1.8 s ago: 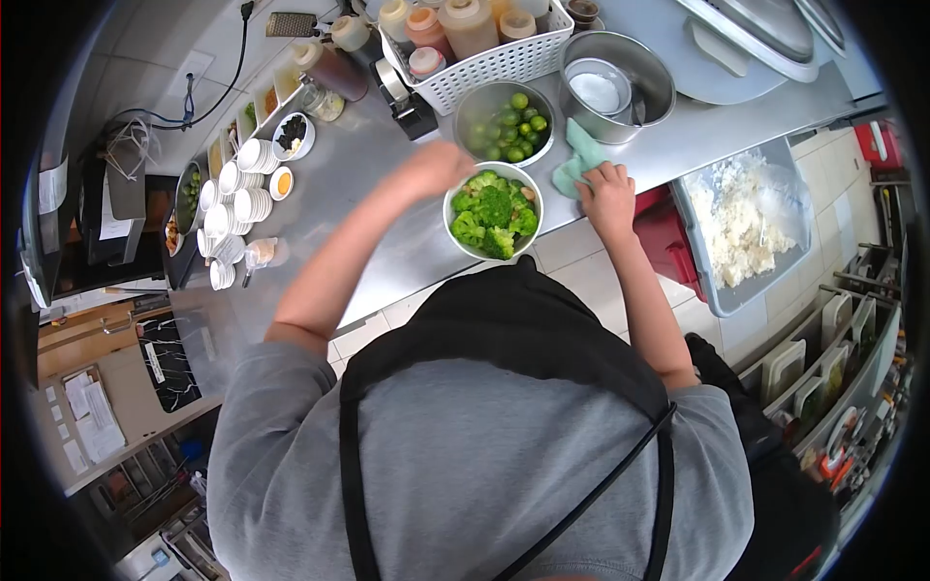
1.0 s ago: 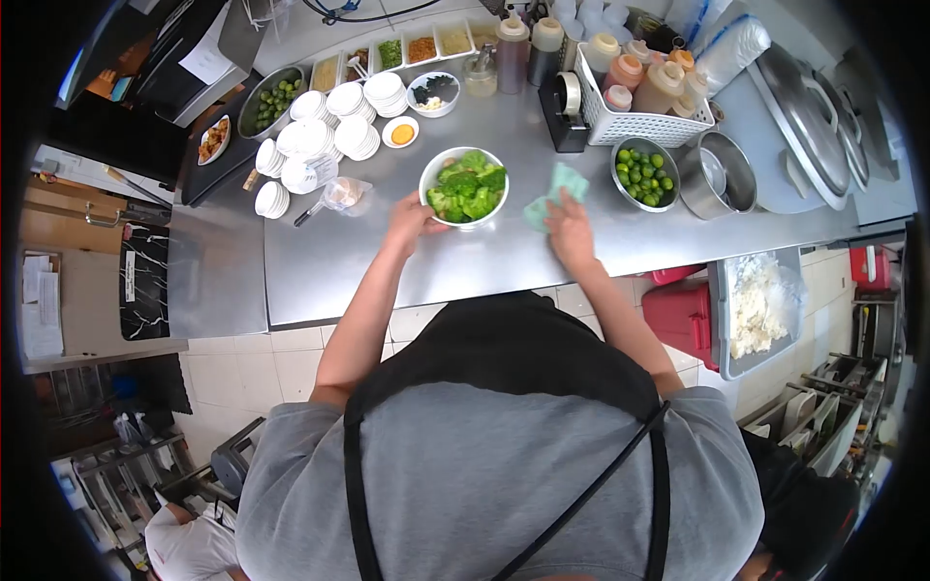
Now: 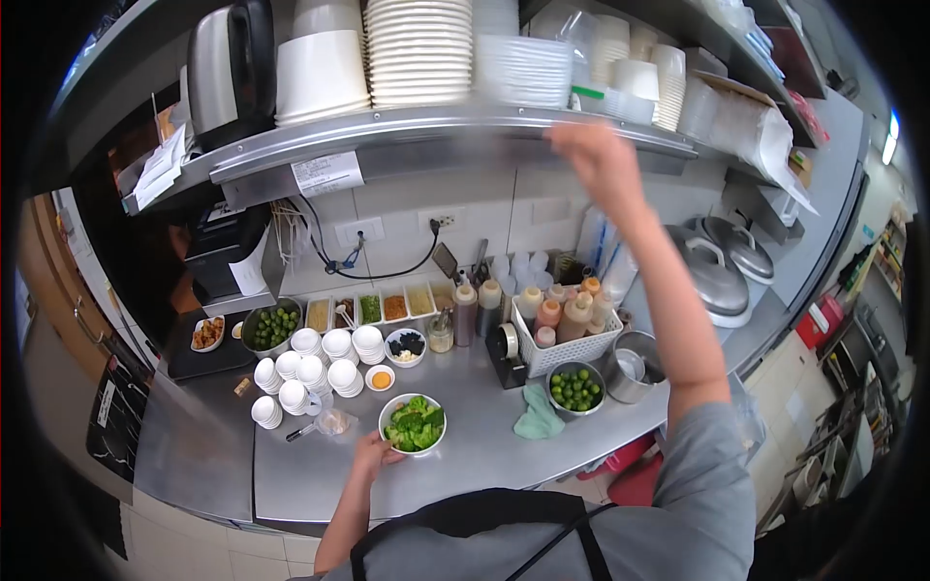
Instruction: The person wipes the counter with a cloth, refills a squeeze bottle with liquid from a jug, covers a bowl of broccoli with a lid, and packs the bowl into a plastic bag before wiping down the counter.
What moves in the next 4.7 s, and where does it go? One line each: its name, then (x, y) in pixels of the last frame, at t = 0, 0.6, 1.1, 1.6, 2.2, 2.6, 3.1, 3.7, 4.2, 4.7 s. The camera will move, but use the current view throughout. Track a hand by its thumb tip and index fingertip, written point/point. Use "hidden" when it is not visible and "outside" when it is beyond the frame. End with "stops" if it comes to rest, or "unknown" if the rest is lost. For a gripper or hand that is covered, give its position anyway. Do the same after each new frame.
clear round plastic lid: hidden hidden hidden (523, 38) (559, 48) (475, 210) (454, 401) (413, 421) (407, 415) (426, 432)
left hand: (391, 442)/(394, 432) (392, 442)/(395, 432) (397, 440)/(400, 431) (459, 247)/(448, 204) (567, 77)/(546, 48) (453, 201)/(463, 190) (359, 419)/(363, 418) (386, 416)/(378, 410) (379, 407)/(378, 403) (399, 411)/(397, 424)
right hand: (567, 152)/(557, 138) (543, 30)/(544, 25) (549, 39)/(552, 36) (548, 27)/(550, 26) (594, 6)/(594, 7) (543, 220)/(540, 190) (470, 379)/(466, 381) (427, 400)/(426, 394) (422, 393)/(421, 390) (431, 402)/(434, 410)

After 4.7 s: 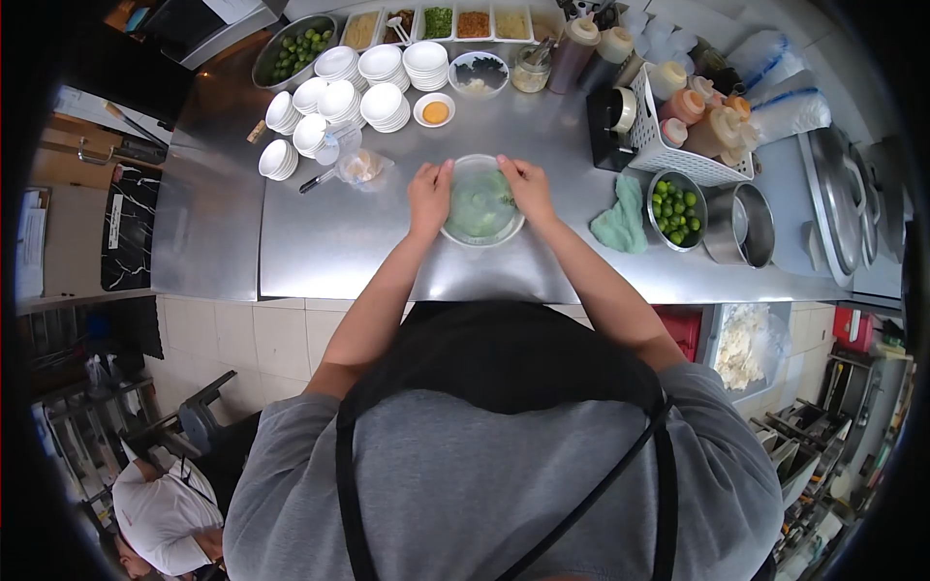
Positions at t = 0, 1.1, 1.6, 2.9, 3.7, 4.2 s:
green cloth: (620, 218) (620, 218) (620, 218) (620, 218) (560, 183) (568, 204)
left hand: (450, 163)/(444, 180) (611, 155)/(616, 158) (619, 149)/(617, 159) (438, 177)/(438, 176) (342, 164)/(314, 154) outside
right hand: (500, 159)/(499, 169) (621, 139)/(624, 140) (636, 265)/(630, 262) (503, 238)/(511, 213) (565, 208)/(553, 199) (565, 220)/(555, 209)

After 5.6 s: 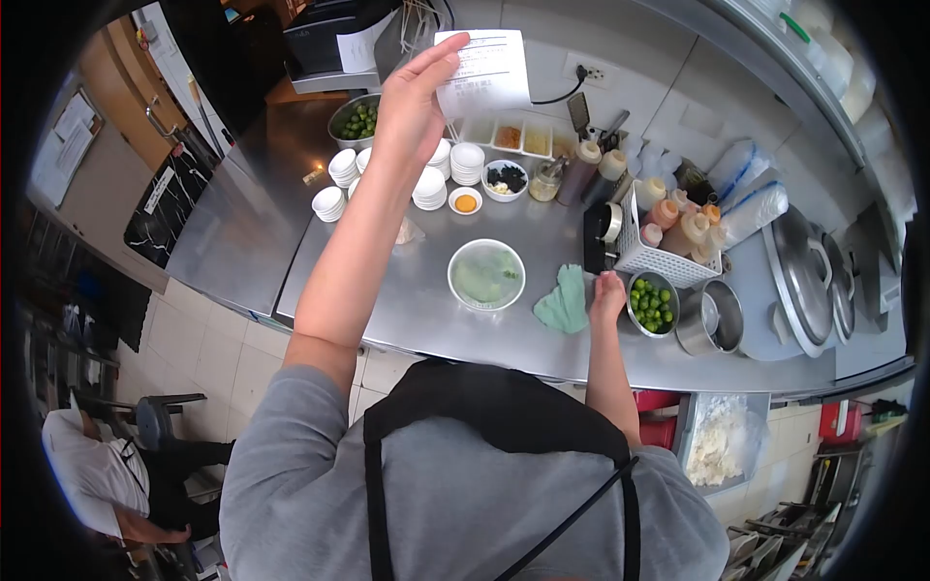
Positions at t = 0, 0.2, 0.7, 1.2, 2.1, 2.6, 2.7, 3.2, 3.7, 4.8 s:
printed paper order slip: (484, 71) (480, 82) (505, 187) (520, 292) (523, 276) stops
red plastic bag: hidden hidden hidden hidden hidden hidden hidden hidden (393, 365) (365, 432)
tray of folded red bags: hidden hidden hidden hidden hidden hidden hidden (382, 346) (385, 367) (385, 367)
left hand: (457, 61)/(466, 40) (454, 73)/(462, 53) (492, 190)/(483, 149) (497, 289)/(483, 255) (463, 285)/(454, 278) (375, 403)/(376, 398) (362, 427)/(363, 423) (411, 494)/(412, 494) (415, 488)/(417, 488) (364, 442)/(357, 426)
right hand: (614, 271)/(610, 272) (598, 270)/(593, 273) (578, 201)/(574, 192) (519, 272)/(532, 256) (575, 299)/(574, 290) (438, 383)/(437, 371) (406, 418)/(402, 410) (421, 359)/(421, 348) (402, 386)/(407, 376) (374, 450)/(371, 440)

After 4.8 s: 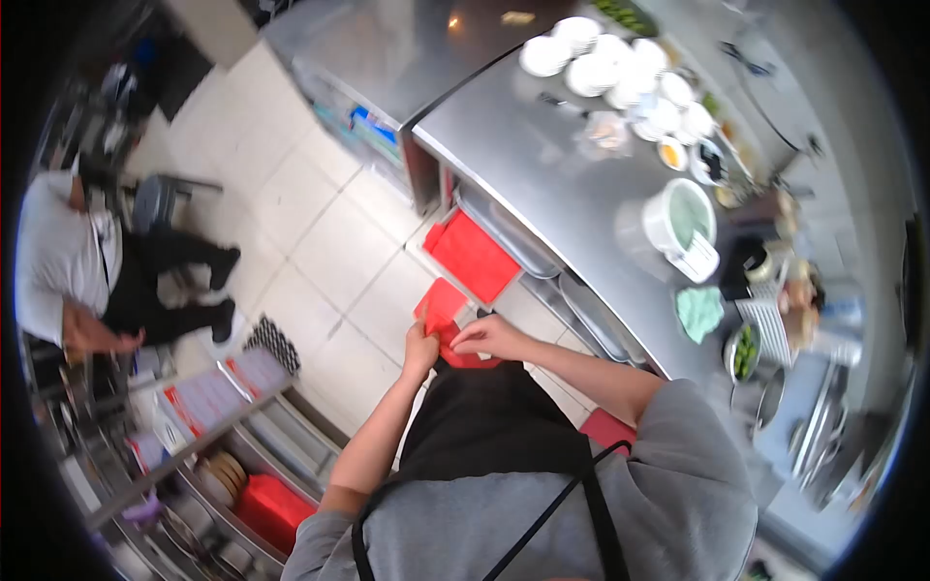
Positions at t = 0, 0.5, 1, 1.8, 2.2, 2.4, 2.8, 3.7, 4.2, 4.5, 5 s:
white paper bowl of broccoli: (677, 219) (677, 219) (677, 219) (677, 219) (677, 219) (677, 219) (677, 219) (692, 231) (810, 200) (662, 216) (673, 206)
clear round plastic lid: (690, 216) (690, 216) (690, 216) (690, 216) (690, 216) (690, 216) (690, 216) (697, 230) (833, 238) (666, 215) (676, 205)
printed paper order slip: (696, 259) (696, 259) (696, 259) (696, 259) (696, 259) (696, 259) (696, 259) (690, 274) (795, 305) (660, 260) (680, 201)
red plastic bag: (449, 322) (585, 282) (674, 236) (692, 218) (669, 239) (662, 197) (723, 183) (626, 214) (655, 205) (658, 214) (613, 201)
left hand: (436, 332)/(434, 308) (603, 260)/(605, 253) (696, 180)/(690, 177) (656, 142)/(671, 107) (710, 172)/(720, 156) (704, 144)/(713, 125) (765, 194)/(787, 194) (671, 107)/(707, 100) (656, 179)/(672, 152) (640, 202)/(662, 153) (599, 206)/(611, 158)
right hand: (461, 353)/(459, 339) (700, 395)/(689, 349) (755, 357)/(758, 338) (805, 305)/(812, 308) (784, 276)/(799, 268) (810, 308)/(824, 293) (771, 223)/(771, 217) (707, 262)/(704, 251) (820, 267)/(815, 239) (695, 240)/(695, 224) (711, 214)/(705, 200)

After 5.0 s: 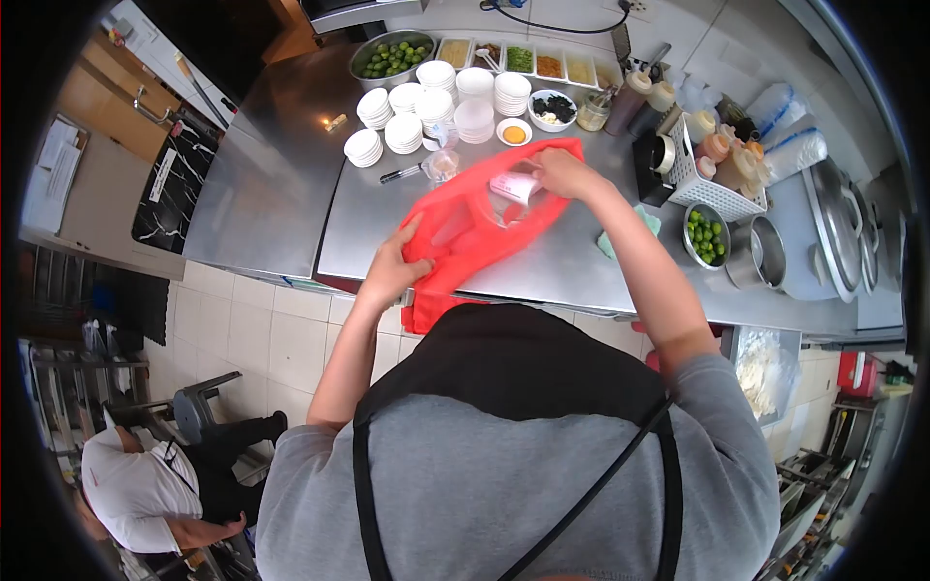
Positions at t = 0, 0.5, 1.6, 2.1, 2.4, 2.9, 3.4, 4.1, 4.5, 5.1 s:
green cloth: (636, 229) (623, 242) (298, 228) (221, 242) (261, 128) (269, 109) (258, 198) (305, 251) (334, 181) (324, 119)
red plastic bag: (482, 218) (488, 223) (497, 205) stops
wooden clothespin: (336, 123) (336, 123) (336, 123) (336, 123) (336, 123) (336, 123) (336, 123) (336, 123) (330, 121) (221, 244)
left hand: (429, 262)/(421, 216) (415, 277)/(387, 243) (244, 402)/(244, 393) (219, 283)/(206, 279) (227, 232)/(208, 224) (223, 231)/(210, 223) (211, 250)/(198, 243) (282, 189)/(283, 172) (325, 132)/(328, 129) (219, 252)/(220, 250)
right hand: (542, 176)/(533, 167) (607, 245)/(610, 225) (288, 243)/(292, 217) (208, 255)/(206, 243) (250, 143)/(256, 128) (254, 119)/(260, 105) (238, 217)/(236, 202) (266, 264)/(277, 237) (301, 178)/(319, 153) (298, 128)/(305, 111)

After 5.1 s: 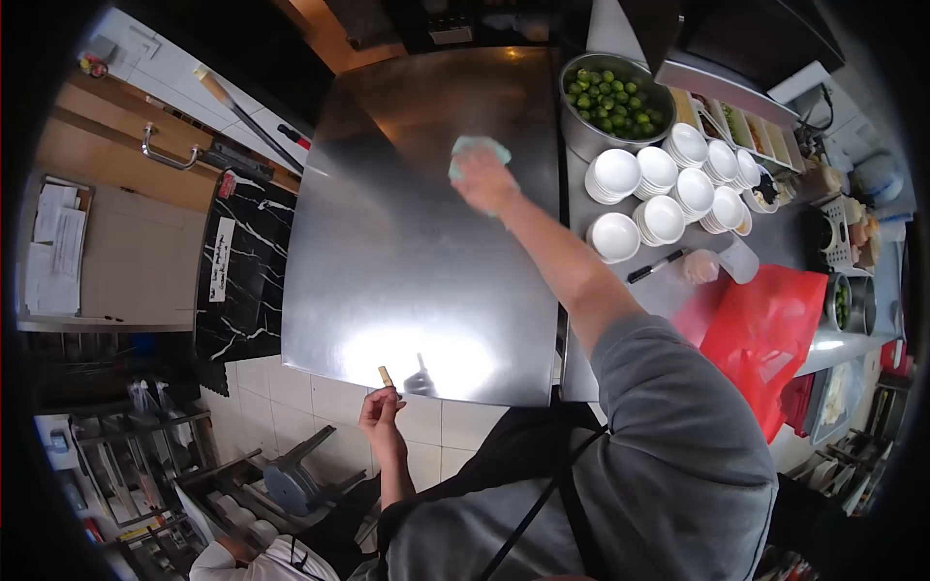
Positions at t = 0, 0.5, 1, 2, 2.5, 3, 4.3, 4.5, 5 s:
white paper bowl of broccoli: (778, 327) (778, 327) (778, 327) (781, 332) (692, 392) (432, 372) (416, 439) hidden hidden
green cloth: (480, 161) (480, 352) (612, 434) (788, 334) (788, 334) (788, 334) (742, 335) (724, 355) (833, 347)
clear round plastic lid: (779, 325) (779, 325) (779, 325) (781, 331) (693, 390) (432, 370) (417, 437) hidden hidden
printed paper order slip: (793, 314) (793, 314) (793, 314) (784, 316) (688, 368) (403, 356) (343, 354) stops
red plastic bag: (763, 338) (763, 338) (763, 338) (740, 322) (663, 390) (419, 383) (358, 385) stops
wooden clothespin: (387, 379) (460, 430) (568, 429) (670, 274) (670, 274) (670, 274) hidden hidden hidden
left hand: (392, 394)/(391, 390) (461, 457)/(460, 452) (566, 458)/(565, 452) (763, 355)/(762, 349) (680, 403)/(688, 391) (437, 380)/(433, 365) (509, 315)/(512, 284) (730, 318)/(742, 298) (808, 359)/(812, 349)
right hand: (458, 181)/(461, 153) (484, 408)/(469, 382) (622, 463)/(625, 448) (779, 301)/(775, 289) (729, 343)/(723, 320) (673, 332)/(669, 315) (741, 358)/(741, 350) (733, 376)/(730, 363) (839, 356)/(838, 353)

